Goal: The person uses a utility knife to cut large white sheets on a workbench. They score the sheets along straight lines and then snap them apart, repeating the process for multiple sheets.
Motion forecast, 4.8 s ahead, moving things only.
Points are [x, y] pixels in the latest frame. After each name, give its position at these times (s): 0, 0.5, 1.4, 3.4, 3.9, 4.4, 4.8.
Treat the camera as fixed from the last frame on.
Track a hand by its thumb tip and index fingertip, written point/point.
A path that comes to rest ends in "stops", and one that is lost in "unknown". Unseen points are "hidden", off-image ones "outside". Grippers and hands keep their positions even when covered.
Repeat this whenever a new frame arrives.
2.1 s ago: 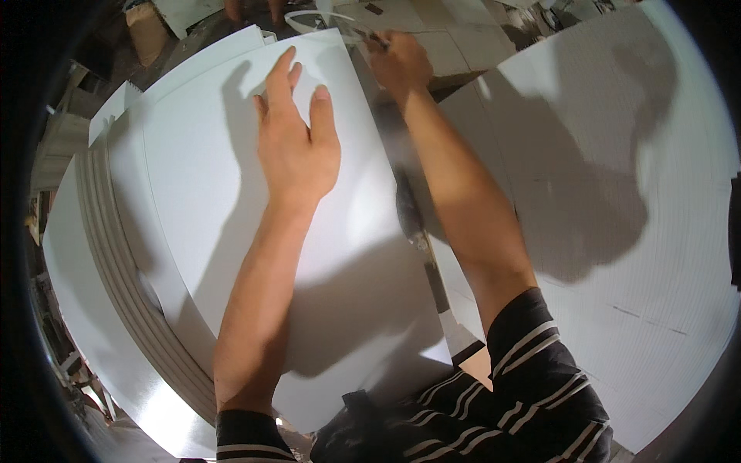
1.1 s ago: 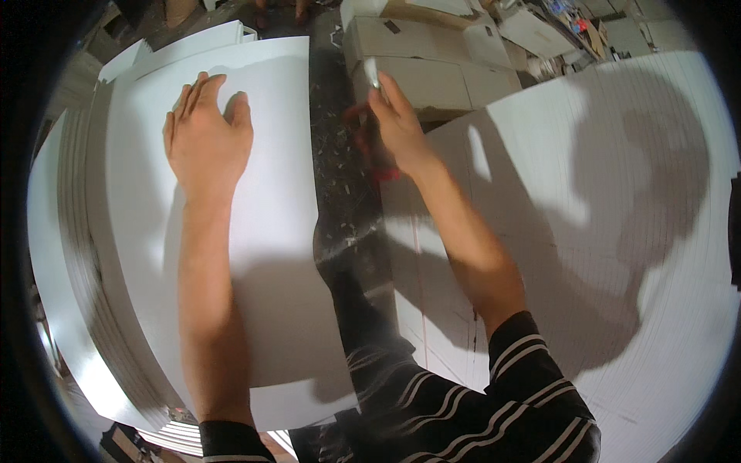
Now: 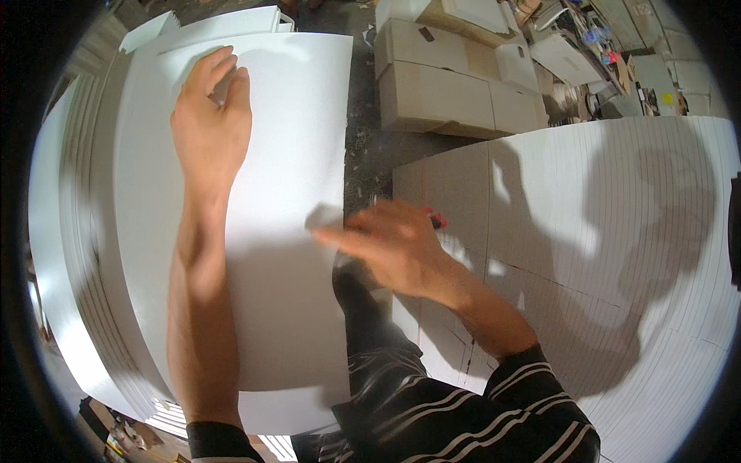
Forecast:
red and black utility knife: [388, 218] [359, 53] [384, 273] [391, 391] [354, 257] [392, 399] [400, 384]
white notched panel: [243, 220] [247, 214] [248, 224] hidden [239, 216] [240, 231] [243, 251]
right hand: [349, 231]/[315, 221] [349, 56]/[345, 35] [345, 295]/[318, 287] [360, 417]/[344, 417] [345, 267]/[327, 249] [359, 416]/[340, 422] [399, 364]/[394, 351]

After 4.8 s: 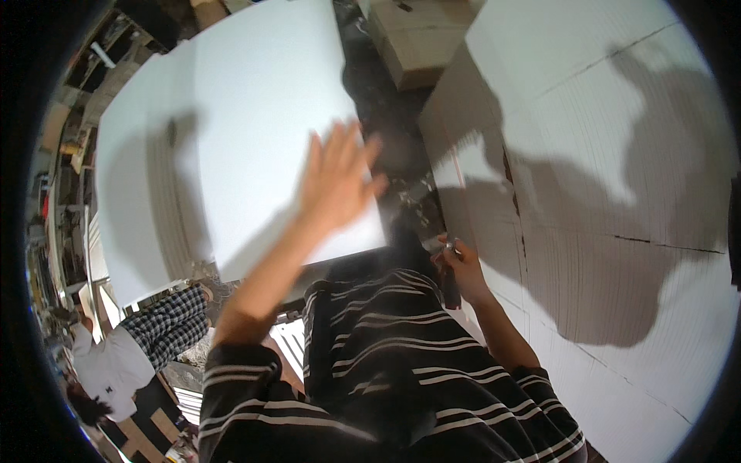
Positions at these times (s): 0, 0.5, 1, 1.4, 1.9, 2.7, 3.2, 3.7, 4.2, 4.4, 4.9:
red and black utility knife: [449, 275] [389, 208] [303, 226] [256, 219] [216, 189] [249, 287] [240, 357] [238, 353] [223, 316] [214, 314] [194, 233]
white notched panel: [278, 127] [242, 139] [168, 247] [153, 227] [133, 205] [131, 186] stops
white notched panel: [133, 179] [133, 179] [133, 179] [133, 179] [133, 179] [133, 179] [99, 242] [92, 265] [54, 265] hidden [45, 275]
left hand: [378, 177]/[371, 136] [300, 237]/[297, 209] [180, 320]/[175, 315] [187, 307]/[196, 310] [144, 269]/[132, 272] [151, 248]/[151, 249] [195, 232]/[198, 226] [191, 254]/[194, 252] [148, 249]/[152, 252] [122, 255]/[127, 260] [136, 277]/[143, 297]
right hand: [442, 249]/[435, 240] [360, 178]/[366, 184] [251, 212]/[265, 208] [216, 217]/[230, 210] [178, 185]/[193, 167] [235, 251]/[247, 238] [233, 322]/[244, 316] [228, 322]/[237, 316] [209, 310]/[210, 306] [196, 315]/[194, 304] [160, 248]/[174, 227]

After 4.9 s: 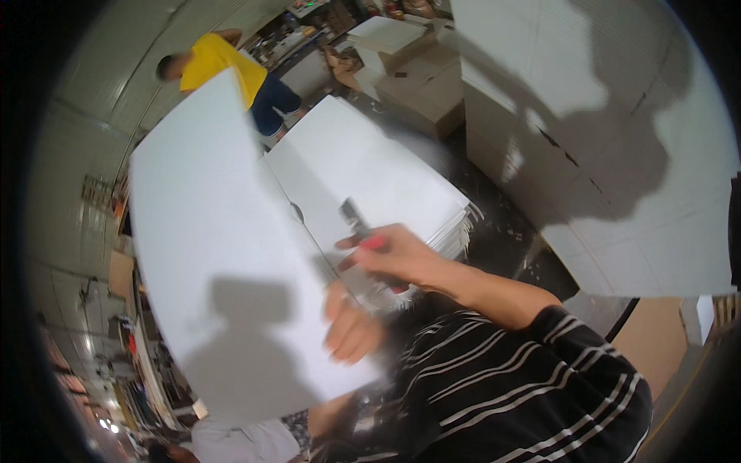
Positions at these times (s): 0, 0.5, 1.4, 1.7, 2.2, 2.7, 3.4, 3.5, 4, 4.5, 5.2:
red and black utility knife: [373, 243] [475, 186] [528, 186] [540, 219] [536, 203] [501, 201] [487, 196] [496, 199] [534, 233] [488, 203] [495, 242]
white notched panel: [226, 255] [353, 198] [381, 174] [395, 175] [397, 192] [401, 207] [405, 217] [399, 219] [378, 212] [429, 197] [376, 205]
left hand: [314, 302]/[323, 321] [444, 220]/[473, 219] [493, 218]/[469, 193] [482, 229]/[471, 208] [406, 133]/[382, 131] [383, 135]/[358, 121] [380, 134]/[357, 121] [376, 131]/[354, 117] [375, 130]/[364, 114] [436, 147]/[427, 149] [373, 118]/[364, 113]
right hand: [347, 256]/[345, 255] [451, 201]/[457, 200] [516, 165]/[511, 178] [533, 201]/[524, 207] [541, 208]/[526, 197] [514, 197]/[504, 194] [505, 195]/[505, 189] [515, 198]/[507, 192] [536, 237]/[534, 234] [473, 212]/[477, 213] [503, 263]/[500, 236]

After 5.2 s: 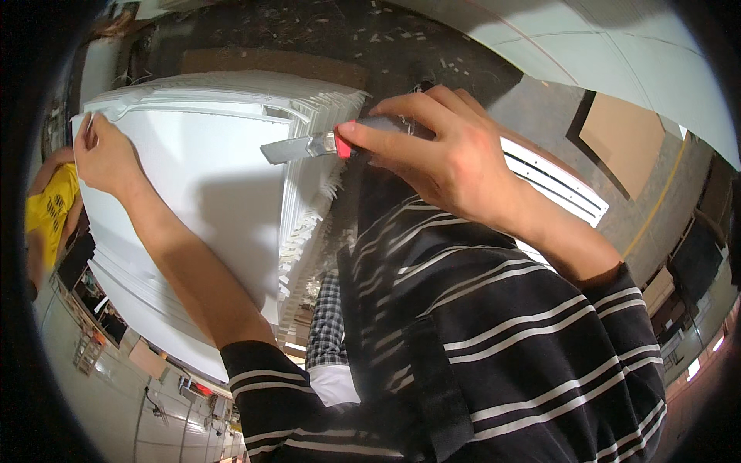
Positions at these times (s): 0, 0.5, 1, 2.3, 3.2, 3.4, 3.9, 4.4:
red and black utility knife: [353, 139] [369, 126] [366, 116] [224, 79] [187, 90] [211, 89] [196, 90] [192, 91]
white notched panel: [179, 197] [187, 188] [196, 190] [208, 182] [181, 188] [172, 186] [171, 186] [165, 189]
left hand: [102, 110]/[96, 114] [111, 122]/[96, 135] [116, 120]/[100, 129] [119, 120]/[102, 127] [103, 155]/[94, 156] [105, 145]/[93, 146] stops
right hand: [390, 159]/[354, 131] [403, 147]/[376, 111] [402, 133]/[368, 103] [252, 74]/[223, 66] [208, 84]/[179, 81] [239, 82]/[198, 79] [225, 83]/[186, 83] [218, 83]/[181, 85]

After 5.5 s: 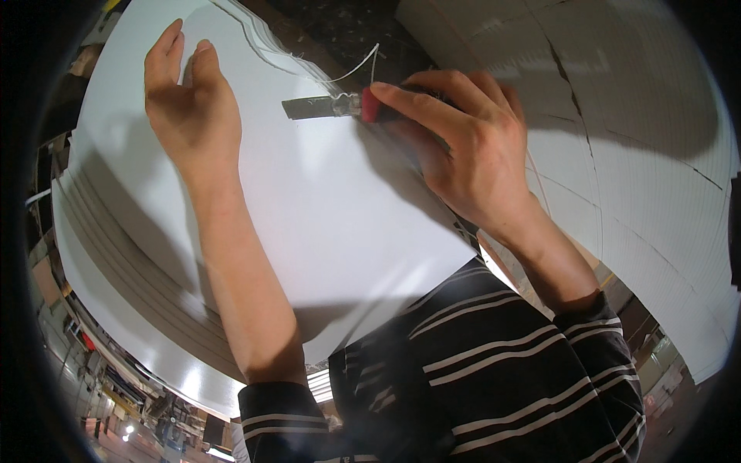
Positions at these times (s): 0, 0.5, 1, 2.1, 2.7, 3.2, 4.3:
red and black utility knife: [374, 104] [388, 105] [363, 83] [306, 55] [286, 41] [300, 42] outside
white notched panel: [266, 174] [264, 171] [260, 171] [251, 175] [253, 172] [252, 170] [248, 165]
left hand: [202, 44]/[183, 24] [201, 46]/[185, 25] [193, 46]/[178, 24] [161, 68]/[141, 51] [168, 66]/[141, 48] [175, 62]/[146, 43] [272, 45]/[226, 11]
right hand: [420, 127]/[390, 95] [412, 126]/[394, 96] [399, 104]/[376, 70] [330, 64]/[310, 41] [314, 54]/[293, 27] [325, 57]/[310, 32] outside

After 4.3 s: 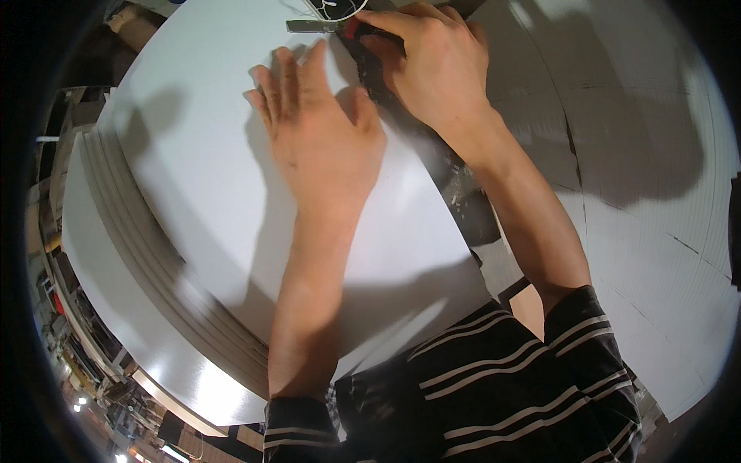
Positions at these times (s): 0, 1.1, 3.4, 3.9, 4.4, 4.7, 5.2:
red and black utility knife: [357, 28] outside hidden [544, 46] outside outside outside
white notched panel: [289, 185] [286, 141] [546, 450] [285, 166] [312, 149] [318, 138] [316, 126]
left hand: [349, 86]/[319, 39] [392, 107]/[380, 68] unknown
right hand: [379, 36]/[368, 24] outside unknown

